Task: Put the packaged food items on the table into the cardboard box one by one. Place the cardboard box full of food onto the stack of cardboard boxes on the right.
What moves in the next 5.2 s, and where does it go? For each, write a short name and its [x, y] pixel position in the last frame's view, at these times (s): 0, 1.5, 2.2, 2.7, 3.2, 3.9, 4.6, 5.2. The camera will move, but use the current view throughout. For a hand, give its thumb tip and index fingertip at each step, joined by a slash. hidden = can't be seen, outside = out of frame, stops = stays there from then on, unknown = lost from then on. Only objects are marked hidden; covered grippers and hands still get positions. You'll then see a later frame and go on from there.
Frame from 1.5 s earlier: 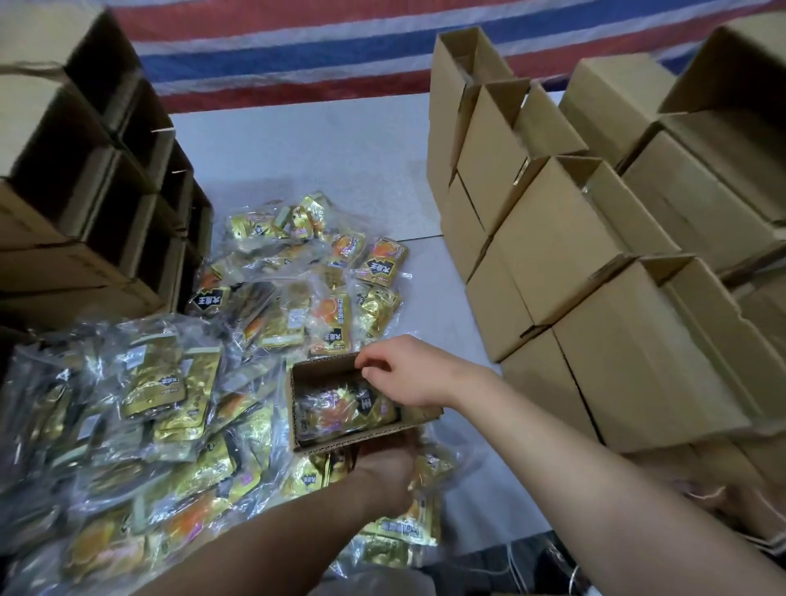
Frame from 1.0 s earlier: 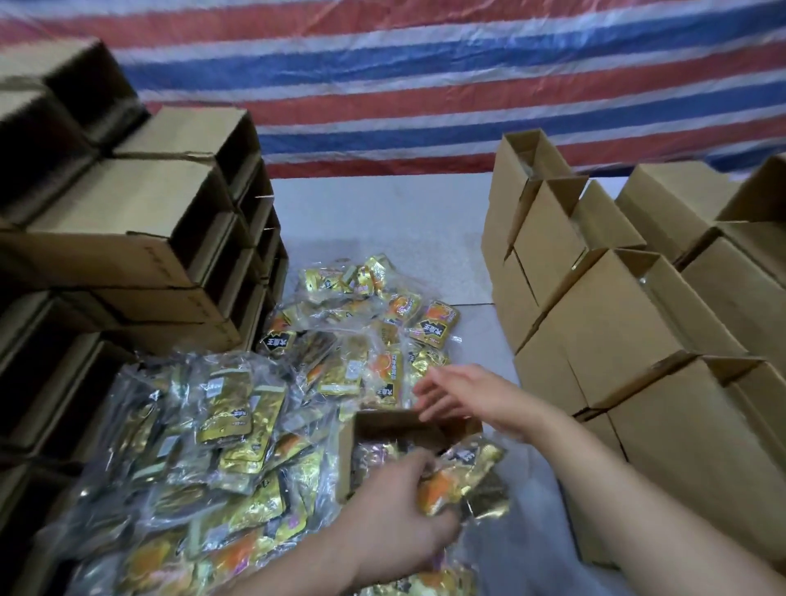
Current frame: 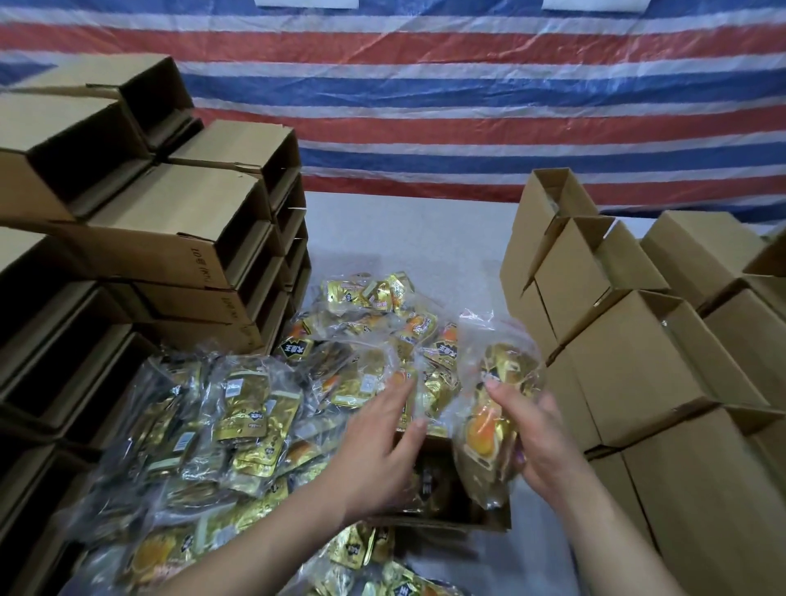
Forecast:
small open cardboard box: [445, 489] [427, 469] [428, 463] [477, 368] [495, 262] [604, 89] [607, 126] [596, 131]
clear bag of gold snack packets: [494, 418] [389, 473] [425, 472] [425, 472] [425, 472] [425, 472] hidden hidden
left hand: [427, 417]/[417, 375] [383, 424]/[393, 418] [384, 421]/[397, 421] [425, 329]/[409, 324] [479, 291]/[460, 286] [594, 80]/[595, 99] [595, 112]/[578, 132] [583, 118]/[562, 134]
right hand: [480, 384]/[475, 367] [384, 474]/[390, 486] [453, 440]/[454, 439] [507, 374]/[501, 368] [529, 293]/[526, 284] [644, 91]/[640, 86] [646, 117]/[635, 115] [635, 120]/[624, 119]

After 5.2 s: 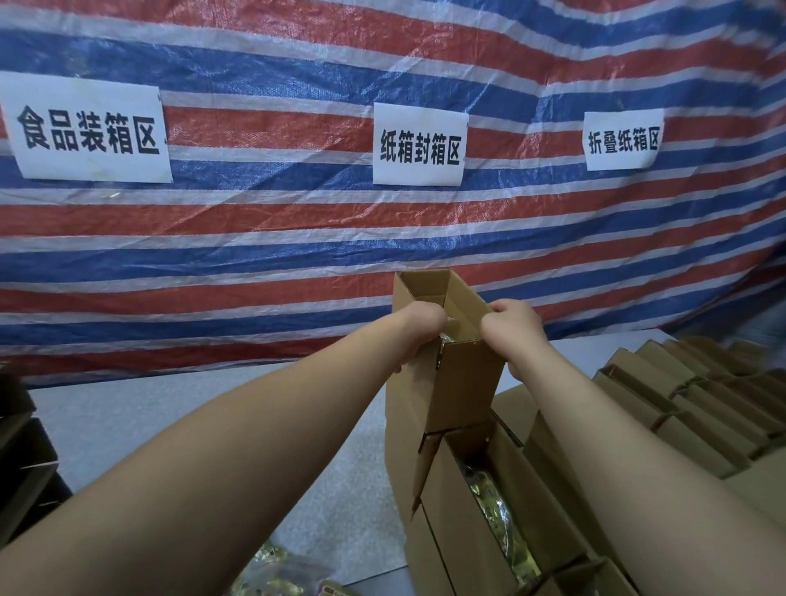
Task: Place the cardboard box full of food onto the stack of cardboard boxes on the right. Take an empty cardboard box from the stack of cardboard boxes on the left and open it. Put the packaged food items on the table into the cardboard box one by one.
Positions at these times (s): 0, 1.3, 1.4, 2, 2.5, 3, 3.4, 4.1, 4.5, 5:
small open cardboard box: [448, 350] [440, 356] [421, 365] [435, 369] stops
left hand: [431, 321]/[414, 330] [362, 322]/[357, 333] [328, 331]/[347, 354] unknown
right hand: [487, 321]/[475, 318] [457, 294]/[453, 301] [417, 306]/[409, 309] unknown

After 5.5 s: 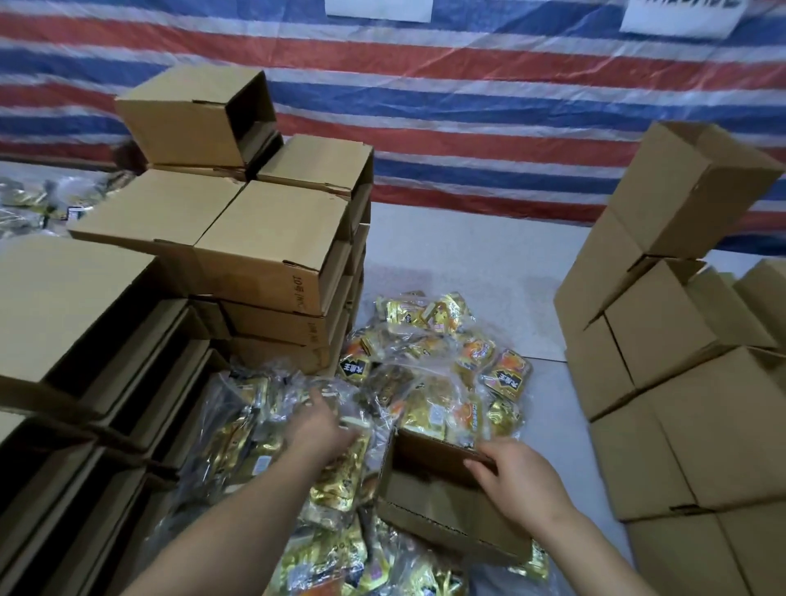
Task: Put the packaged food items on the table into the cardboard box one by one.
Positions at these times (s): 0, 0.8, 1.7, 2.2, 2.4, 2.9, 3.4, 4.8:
small open cardboard box: [452, 498] [467, 501] [491, 511] [491, 511] [491, 511] [492, 523] [478, 505] [484, 512]
clear bag of gold and dark snack packets: [322, 418] [345, 386] [510, 348] [541, 372] [537, 402] [459, 500] [433, 494] [449, 504]
left hand: [360, 430]/[312, 389] [338, 390]/[339, 397] [477, 295]/[495, 312] [529, 314]/[547, 304] [529, 349]/[531, 311] [433, 442]/[439, 452] [426, 438]/[433, 451] [437, 447]/[440, 457]
right hand: [463, 458]/[479, 472] [461, 459]/[471, 462] [495, 335]/[553, 287] [499, 358]/[497, 315] [508, 384]/[512, 346] [460, 522]/[438, 486] [434, 526]/[418, 479] [452, 491]/[448, 512]

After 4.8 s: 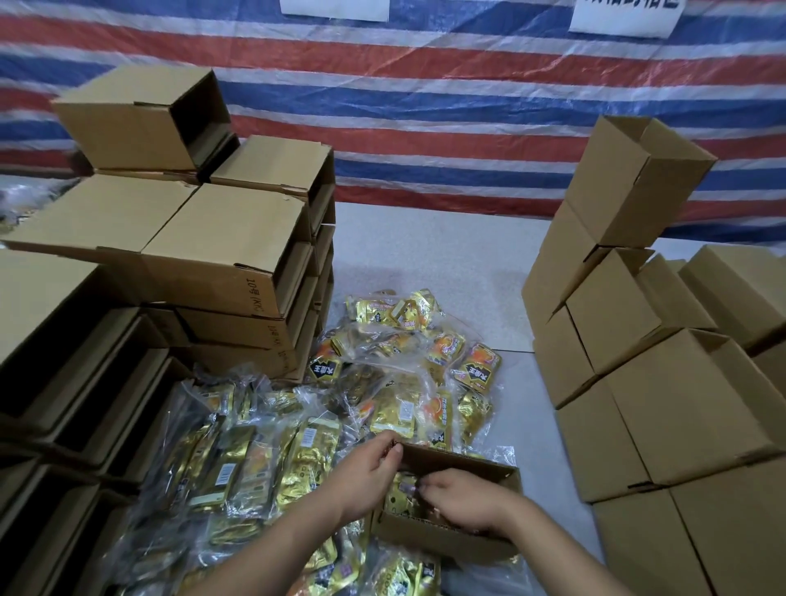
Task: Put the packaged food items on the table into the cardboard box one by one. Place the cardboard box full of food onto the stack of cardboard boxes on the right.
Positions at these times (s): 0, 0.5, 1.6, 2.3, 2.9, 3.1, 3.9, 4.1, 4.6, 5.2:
small open cardboard box: [445, 504] [444, 504] [470, 512] [470, 512] [467, 519] [469, 514] [465, 507] [467, 508] [468, 507] [550, 367]
clear bag of gold and dark snack packets: [408, 498] [444, 510] [444, 510] [444, 510] hidden hidden hidden hidden hidden hidden
clear bag of gold snack packets: [307, 461] [307, 461] [367, 363] [533, 370] [456, 488] [441, 487] [428, 494] [454, 503] stops
left hand: [402, 444]/[406, 453] [383, 427]/[384, 422] [359, 360]/[370, 360] [504, 338]/[515, 319] [419, 448]/[425, 465] [425, 440]/[424, 461] [423, 442]/[424, 461] [421, 444]/[421, 464] [424, 443]/[427, 462] [555, 354]/[506, 347]
right hand: [418, 485]/[415, 507] [450, 459]/[452, 463] [449, 359]/[443, 347] [513, 343]/[495, 334] [468, 512]/[450, 489] [439, 509]/[426, 480] [432, 492]/[434, 511] [472, 457]/[465, 464] [487, 474]/[485, 474] [579, 365]/[579, 379]

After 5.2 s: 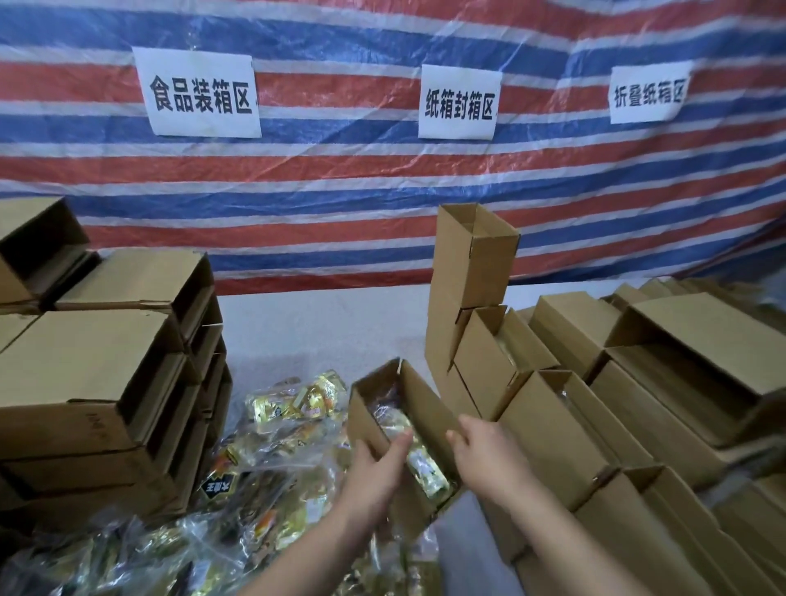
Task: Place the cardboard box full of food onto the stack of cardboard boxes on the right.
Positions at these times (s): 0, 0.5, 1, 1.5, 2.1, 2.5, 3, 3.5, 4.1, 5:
small open cardboard box: [405, 442] [527, 309] [543, 302] [535, 302] [527, 308] [528, 311] [520, 311] [518, 311] [518, 312] [512, 301]
left hand: [412, 426]/[381, 425] [528, 290]/[521, 304] [550, 284]/[543, 297] [542, 283]/[528, 297] [535, 266]/[512, 297] [493, 257]/[475, 279] [508, 246]/[471, 247] [501, 243]/[474, 249] [494, 242]/[465, 250] [210, 286]/[228, 283]
right hand: [447, 428]/[451, 441] [568, 284]/[553, 280] [587, 281]/[569, 286] [580, 278]/[567, 283] [569, 275]/[562, 286] [563, 271]/[562, 278] [512, 266]/[511, 276] [508, 267]/[504, 277] [505, 257]/[507, 267] [271, 272]/[253, 269]

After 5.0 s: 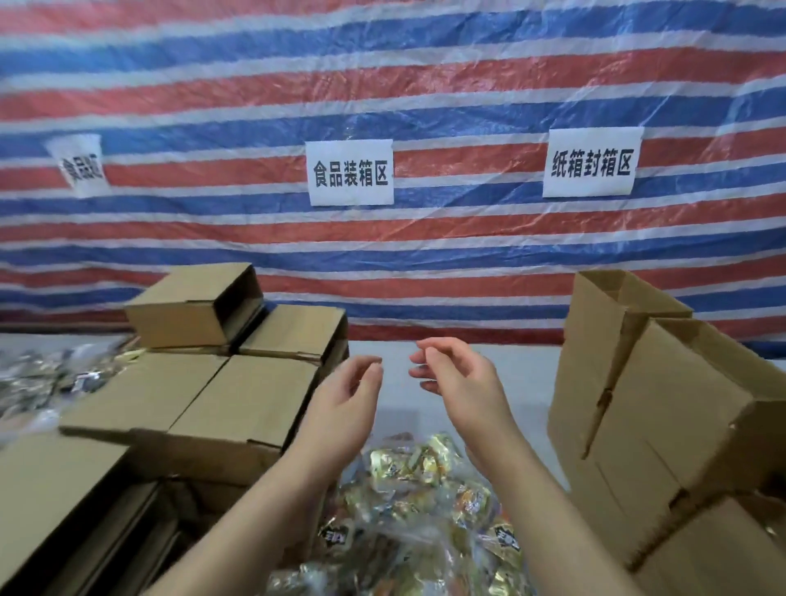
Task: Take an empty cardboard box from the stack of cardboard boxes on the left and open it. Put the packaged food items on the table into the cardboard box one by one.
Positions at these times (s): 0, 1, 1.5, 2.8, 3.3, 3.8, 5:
small open cardboard box: [196, 305] [180, 291] [325, 266] outside outside outside [366, 572]
left hand: [376, 360]/[389, 356] [196, 294]/[196, 284] [265, 220]/[295, 220] outside outside outside/[317, 580] [385, 465]/[389, 445]
right hand: [428, 350]/[414, 347] [274, 288]/[293, 250] [367, 217]/[359, 184] outside outside outside/[365, 592] [385, 529]/[400, 561]

